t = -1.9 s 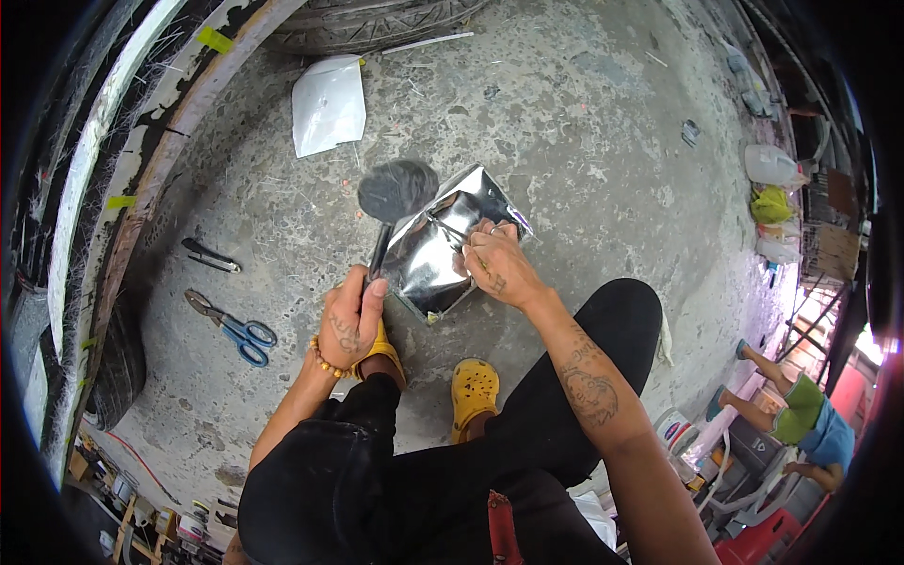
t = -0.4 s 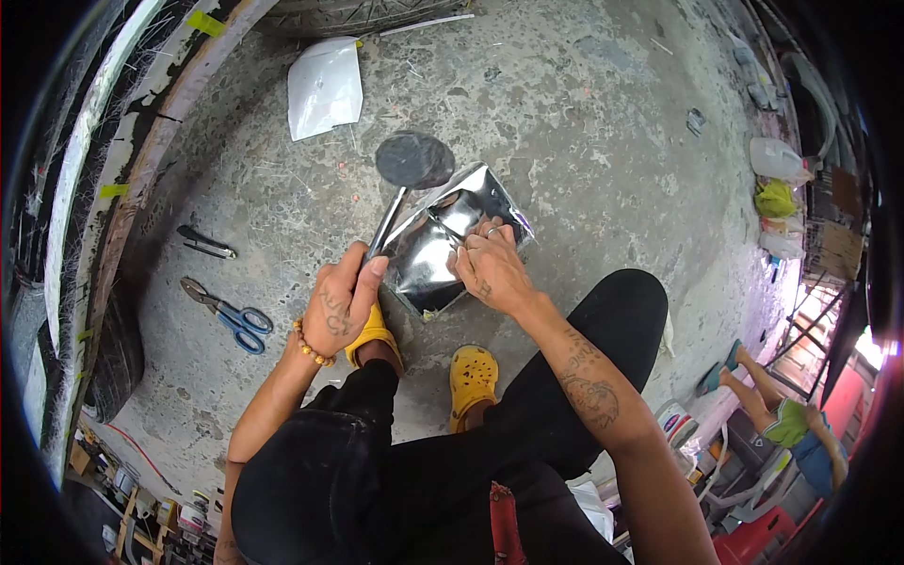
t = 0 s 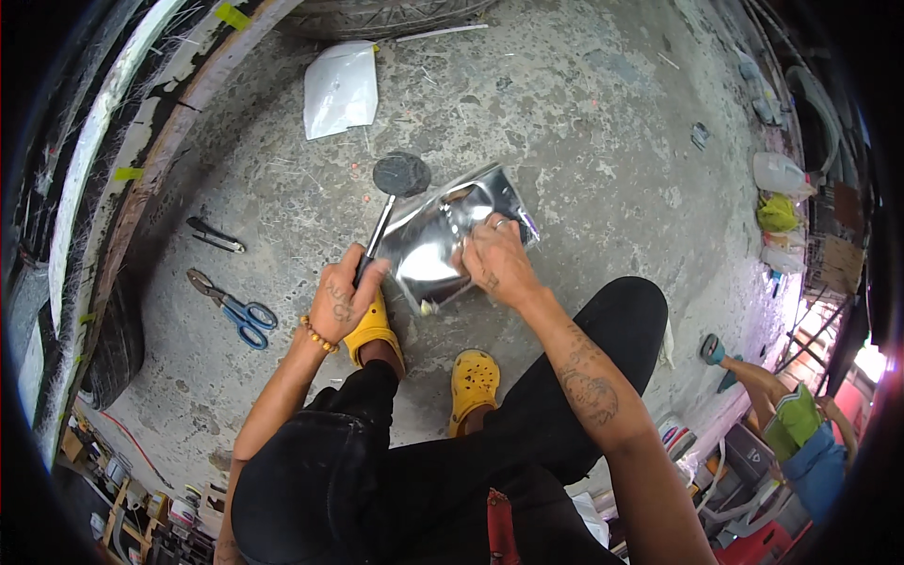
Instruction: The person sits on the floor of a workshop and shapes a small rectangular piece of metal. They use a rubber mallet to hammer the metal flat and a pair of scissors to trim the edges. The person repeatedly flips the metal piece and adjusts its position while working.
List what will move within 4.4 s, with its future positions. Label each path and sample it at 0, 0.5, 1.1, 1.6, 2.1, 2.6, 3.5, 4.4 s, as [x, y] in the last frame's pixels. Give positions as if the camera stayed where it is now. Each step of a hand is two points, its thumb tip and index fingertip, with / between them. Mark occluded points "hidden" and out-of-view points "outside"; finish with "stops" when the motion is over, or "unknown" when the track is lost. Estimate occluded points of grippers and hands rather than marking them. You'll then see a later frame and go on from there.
shiny rectangular metal can: [453, 237] [418, 216] [426, 215] [429, 215] [436, 213] [434, 220] [439, 220] [442, 225]
black rubber mallet: [386, 216] [340, 225] [384, 222] [375, 235] [380, 192] [380, 193] [384, 189] [321, 173]
small green-handled screwdriver: hidden hidden hidden hidden [423, 208] [439, 214] [444, 227] [448, 233]
left hand: [386, 266]/[367, 276] [363, 264]/[349, 279] [375, 266]/[364, 279] [372, 283]/[361, 287] [416, 244]/[393, 240] [419, 245]/[392, 239] [411, 239]/[397, 246] [339, 234]/[341, 255]
right hand: [467, 243]/[472, 257] [430, 222]/[446, 222] [436, 225]/[451, 235] [443, 223]/[465, 233] [428, 209]/[453, 219] [452, 215]/[460, 210] [455, 240]/[471, 250] [456, 249]/[471, 262]

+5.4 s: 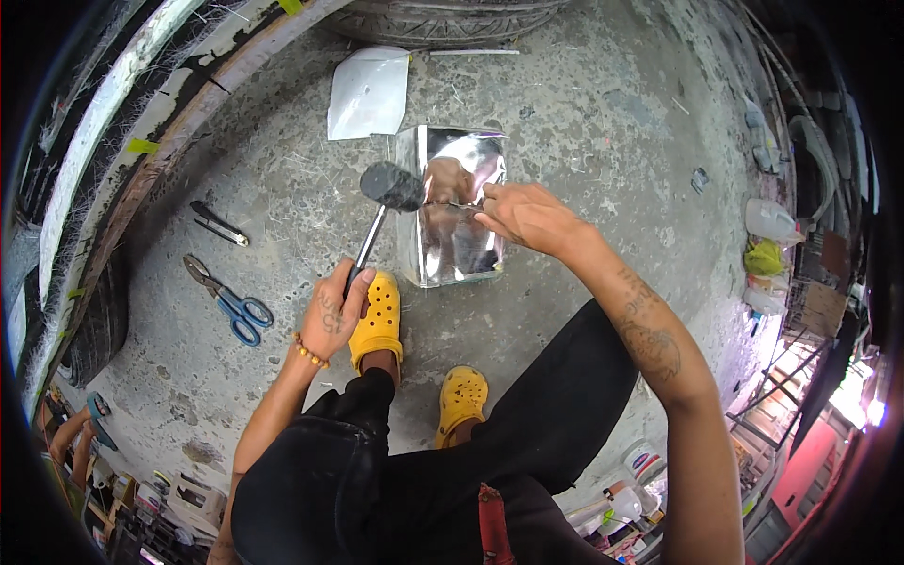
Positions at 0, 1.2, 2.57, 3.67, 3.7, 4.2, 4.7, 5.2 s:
shiny rectangular metal can: [452, 206] [466, 193] [479, 189] [482, 189] [482, 189] [491, 192] stops
black rubber mallet: [376, 226] [384, 222] [378, 195] [313, 249] stops
small green-handled screwdriver: [473, 208] [478, 195] [497, 192] [521, 193] [522, 194] [542, 197] [620, 180] [536, 273]
left hand: [369, 272]/[356, 290] [422, 258]/[423, 281] [425, 246]/[424, 259] [330, 261]/[315, 248] [337, 255]/[319, 238] [443, 239]/[418, 220] [439, 232]/[425, 211] [413, 242]/[400, 231]
right hand: [482, 218]/[503, 219] [503, 200]/[504, 200] [520, 204]/[519, 202] [539, 204]/[538, 195] [541, 204]/[541, 195] [553, 201]/[547, 196] [629, 186]/[624, 184] [559, 268]/[567, 257]

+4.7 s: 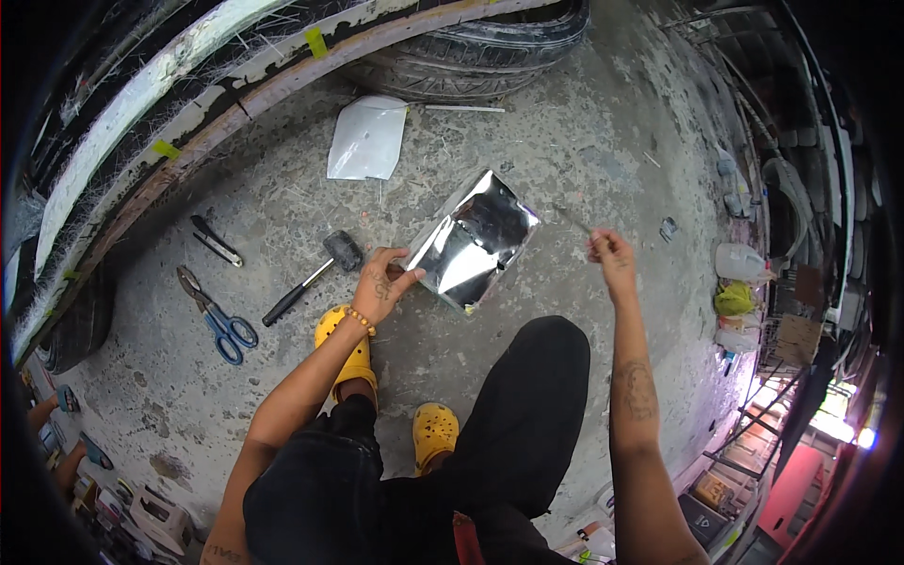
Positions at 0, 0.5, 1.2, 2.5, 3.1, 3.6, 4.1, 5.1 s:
shiny rectangular metal can: [470, 240] [469, 236] [457, 184] [436, 194] [432, 195] [442, 188] [446, 187] [486, 201]
blue-handled tin snips: [215, 314] [215, 314] [215, 314] [207, 318] [347, 301] [402, 283] [407, 269] [410, 297]
small green-handled screwdriver: [583, 229] [506, 316] stops
left hand: [419, 273]/[407, 254] [394, 281]/[383, 271] [369, 223]/[369, 195] [226, 334]/[218, 347] [329, 357]/[318, 320] [379, 338]/[366, 299] [382, 320]/[374, 279] [377, 351]/[374, 308]
right hand: [594, 235]/[589, 233] [528, 312]/[535, 302] [514, 215]/[523, 221] [458, 259]/[497, 183] [456, 257]/[493, 189] [476, 248]/[506, 184] [484, 234]/[510, 175] [512, 246]/[543, 196]

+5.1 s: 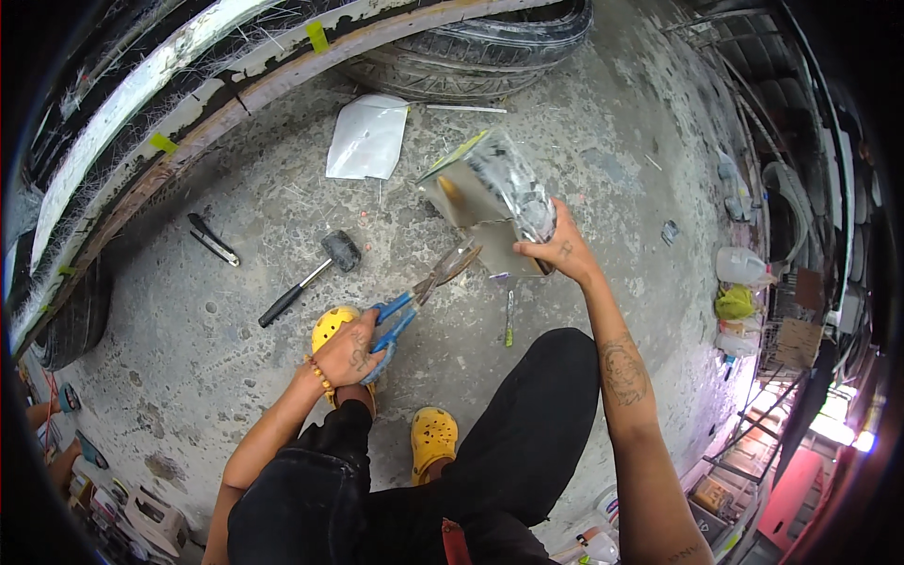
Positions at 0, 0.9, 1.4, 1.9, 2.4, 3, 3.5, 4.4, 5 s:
shiny rectangular metal can: [492, 202] [472, 208] [464, 223] [481, 210] [465, 228] [464, 241] [484, 169] [476, 183] [467, 189]
blue-handled tin snips: [412, 298] [424, 297] [412, 315] [387, 312] [383, 290] [391, 323] [409, 298] [419, 270] [416, 263]
left hand: [377, 353]/[375, 309] [393, 350]/[388, 324] [387, 361]/[373, 357] [375, 370]/[382, 352] [385, 366]/[403, 344] [380, 391]/[394, 373] [385, 360]/[393, 329] [389, 320]/[390, 295] [393, 298]/[392, 286]
right hand: [518, 248]/[549, 198] [487, 275]/[528, 211] [473, 285]/[519, 229] [503, 244]/[521, 229] [434, 292]/[440, 302] [494, 183]/[506, 179] [524, 235]/[537, 240] [488, 246]/[529, 187] unknown

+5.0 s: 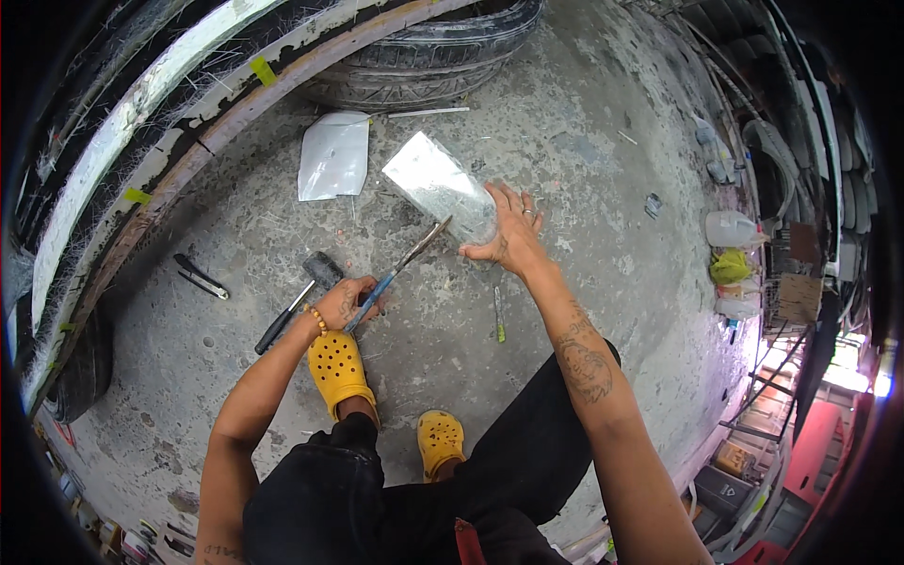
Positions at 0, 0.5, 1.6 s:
shiny rectangular metal can: [437, 192] [430, 198] [424, 205]
left hand: [378, 310]/[376, 298] [360, 318]/[352, 309] [369, 304]/[359, 295]

